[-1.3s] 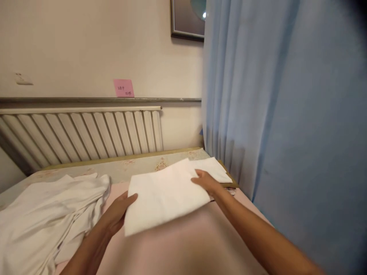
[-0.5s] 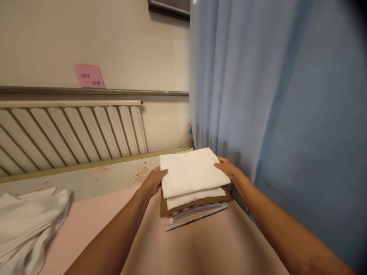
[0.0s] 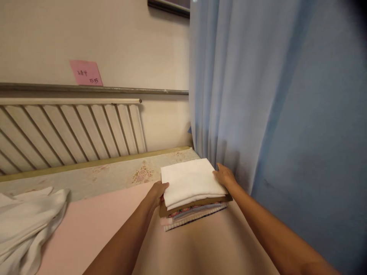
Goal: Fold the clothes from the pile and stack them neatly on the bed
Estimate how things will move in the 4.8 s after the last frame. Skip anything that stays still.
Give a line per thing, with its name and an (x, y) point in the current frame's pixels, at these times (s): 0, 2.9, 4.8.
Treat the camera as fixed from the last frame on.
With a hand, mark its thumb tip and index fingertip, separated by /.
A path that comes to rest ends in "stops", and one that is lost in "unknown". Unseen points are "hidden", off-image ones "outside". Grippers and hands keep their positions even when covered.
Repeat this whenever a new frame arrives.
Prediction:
folded white garment: (192, 180) (187, 194) (187, 194)
white long-sleeved shirt: (34, 222) (34, 222) (99, 257)
left hand: (172, 183)/(171, 182) outside outside
right hand: (213, 170)/(213, 163) outside outside

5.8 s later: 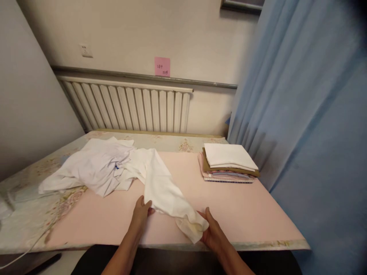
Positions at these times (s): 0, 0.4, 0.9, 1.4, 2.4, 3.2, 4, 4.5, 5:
white long-sleeved shirt: (161, 187) (163, 187) (165, 188) (165, 191) (168, 185) (192, 201) (182, 190) (171, 189) (171, 193)
left hand: (152, 201)/(149, 196) (157, 196)/(154, 198) (158, 191)/(155, 194) (165, 216)/(162, 203) (189, 217)/(191, 220) (181, 179)/(185, 175) (152, 202)/(156, 204) (153, 195)/(153, 200) (146, 209)/(148, 208)
right hand: (206, 206)/(192, 211) (205, 214)/(198, 213) (209, 209)/(205, 212) (208, 216)/(203, 209) (194, 223)/(190, 218) (256, 240)/(241, 229) (201, 138)/(199, 138) (190, 184)/(189, 183) (194, 208)/(193, 210)

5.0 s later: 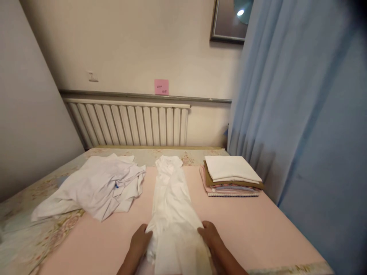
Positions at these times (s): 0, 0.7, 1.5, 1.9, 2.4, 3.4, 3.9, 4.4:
left hand: (148, 232)/(150, 231) (144, 248)/(143, 246) (138, 256)/(138, 254) (137, 256)/(138, 254) (138, 256)/(138, 254) (143, 260)/(139, 252) stops
right hand: (200, 229)/(199, 231) (217, 239)/(216, 242) (199, 260)/(197, 252) (208, 238)/(210, 243) (235, 220)/(232, 220) (221, 241)/(216, 233) (173, 262)/(172, 254) (203, 211)/(201, 215)

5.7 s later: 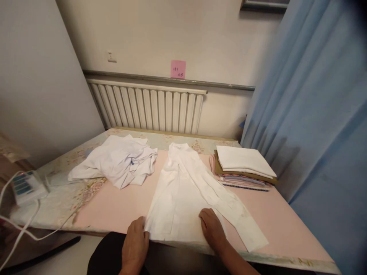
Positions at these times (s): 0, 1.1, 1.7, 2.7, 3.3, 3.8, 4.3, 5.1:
white long-sleeved shirt: (186, 194) (186, 193) (185, 193) (180, 187) (175, 177) (180, 182) (173, 177) (181, 181)
left hand: (142, 230)/(145, 219) (151, 214)/(151, 215) (153, 212)/(154, 216) (162, 187)/(162, 190) (161, 188)/(165, 184) unknown
right hand: (204, 219)/(200, 221) (205, 219)/(199, 220) (205, 218)/(200, 220) (196, 190)/(194, 193) (170, 147)/(173, 147) (167, 145)/(169, 145) (165, 143)/(167, 143) (163, 209)/(165, 193)

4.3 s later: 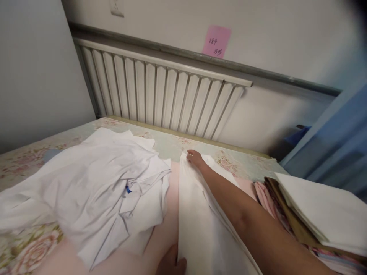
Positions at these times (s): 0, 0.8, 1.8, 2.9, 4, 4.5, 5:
white long-sleeved shirt: (203, 225) (228, 250) outside outside outside outside outside
left hand: (181, 261)/(186, 246) (186, 262)/(189, 252) (196, 270)/(193, 266) (193, 270)/(192, 264) (197, 269)/(192, 272) (194, 267)/(191, 268) (192, 263)/(190, 263)
right hand: (185, 152)/(186, 151) outside unknown

